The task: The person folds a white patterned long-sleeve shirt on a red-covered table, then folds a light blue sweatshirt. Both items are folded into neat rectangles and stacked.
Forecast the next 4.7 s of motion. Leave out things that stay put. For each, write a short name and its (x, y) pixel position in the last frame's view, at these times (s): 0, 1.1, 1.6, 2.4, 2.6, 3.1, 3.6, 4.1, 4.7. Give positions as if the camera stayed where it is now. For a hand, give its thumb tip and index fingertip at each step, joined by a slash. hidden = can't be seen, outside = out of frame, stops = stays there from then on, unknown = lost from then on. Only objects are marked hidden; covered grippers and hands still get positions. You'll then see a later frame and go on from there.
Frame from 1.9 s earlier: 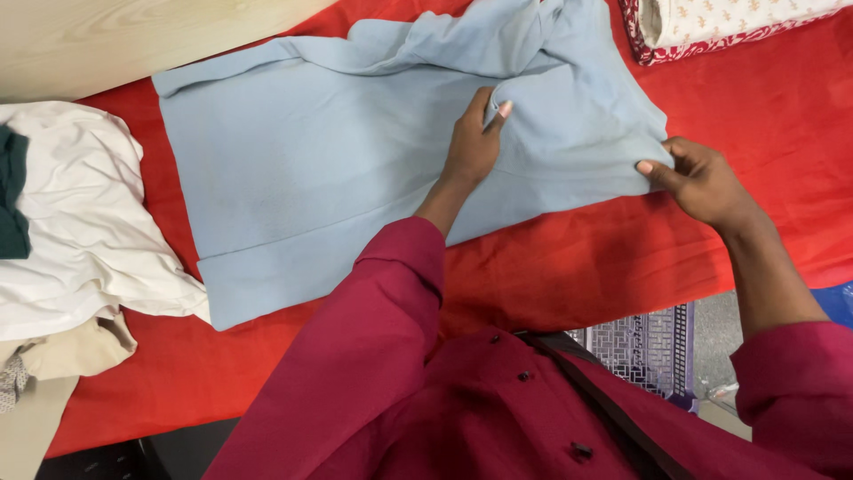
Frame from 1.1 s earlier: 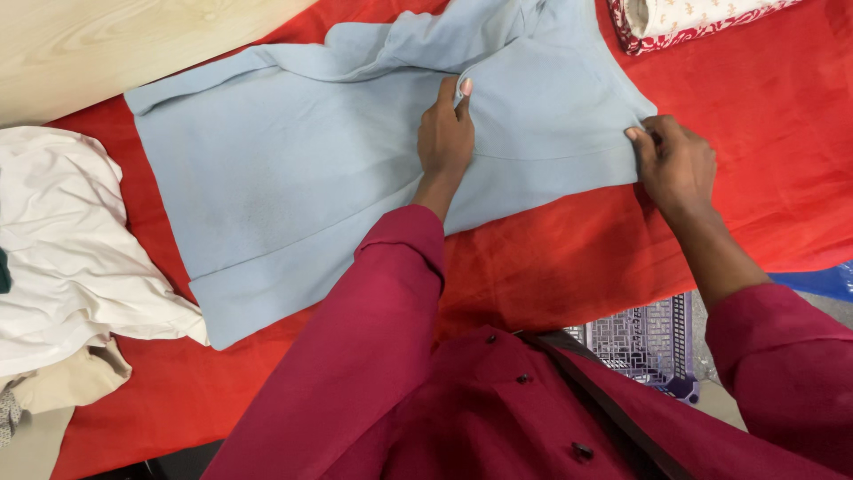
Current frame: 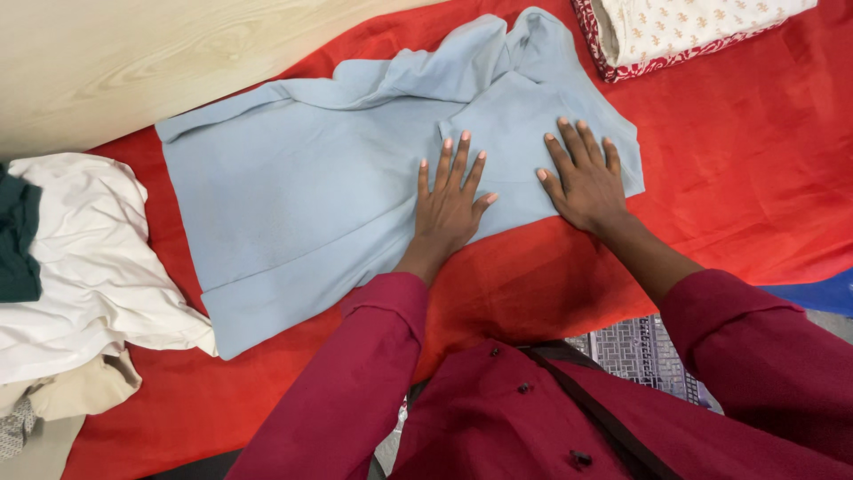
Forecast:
light blue sweatshirt: (393, 180) (405, 179) (401, 175) (377, 187) (377, 185) (366, 187) (354, 177) (369, 176) (406, 167)
left hand: (495, 194)/(481, 154) (412, 219)/(401, 217) (410, 220)/(398, 204) (222, 312)/(214, 303) (199, 274)/(194, 275) (187, 258)/(189, 254) (230, 253)/(216, 238) (276, 262)/(252, 241) (479, 162)/(473, 139)
right hand: (541, 174)/(549, 135) (442, 208)/(428, 194) (457, 203)/(448, 177) (344, 255)/(352, 236) (343, 242)/(351, 225) (343, 223)/(345, 214) (313, 268)/(300, 246) (348, 253)/(336, 220) (543, 111)/(568, 87)

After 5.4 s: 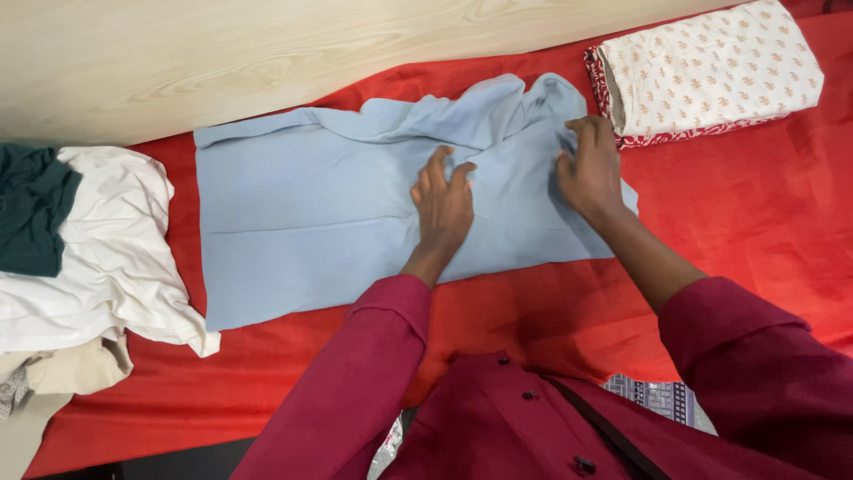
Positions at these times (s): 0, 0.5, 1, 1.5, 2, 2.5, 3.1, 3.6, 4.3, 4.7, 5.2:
light blue sweatshirt: (407, 197) (414, 195) (407, 200) (402, 202) (414, 191) (416, 210) (414, 203) (418, 207) (415, 212) (418, 216) (426, 207)
left hand: (467, 189)/(471, 170) (508, 225)/(500, 190) (422, 253)/(415, 214) (318, 276)/(287, 256) (308, 251)/(281, 234) (418, 206)/(402, 180) (384, 222)/(363, 201) (371, 209)/(350, 190) (389, 181)/(367, 162) (400, 188)/(405, 167) (444, 201)/(446, 186)
right hand: (565, 154)/(571, 127) (560, 206)/(566, 174) (591, 210)/(613, 180) (548, 218)/(561, 186) (527, 219)/(537, 187) (538, 204)/(553, 173) (528, 202)/(540, 168) (515, 185)/(527, 151) (498, 174)/(513, 145) (504, 153)/(533, 113) (534, 139)/(567, 104)

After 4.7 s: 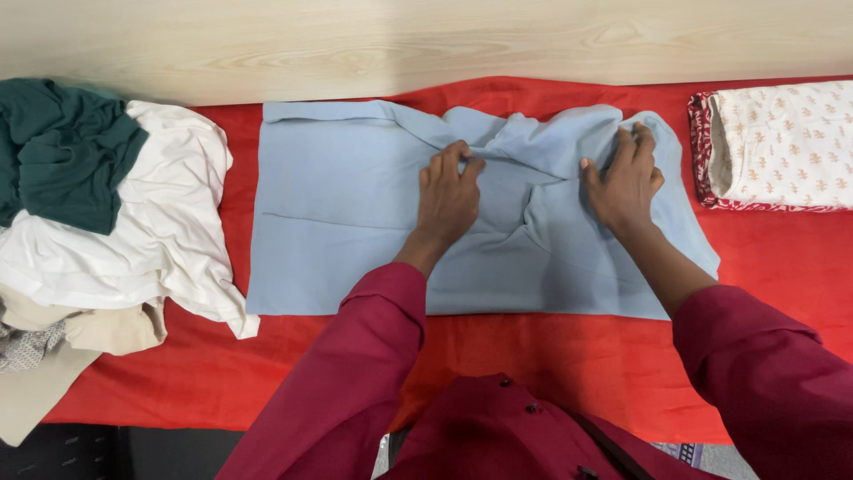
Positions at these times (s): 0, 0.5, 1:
left hand: (470, 183)/(480, 162) (510, 204)/(516, 189) (543, 209)/(548, 195)
right hand: (583, 166)/(623, 129) (611, 156)/(657, 126) (601, 160)/(634, 142)

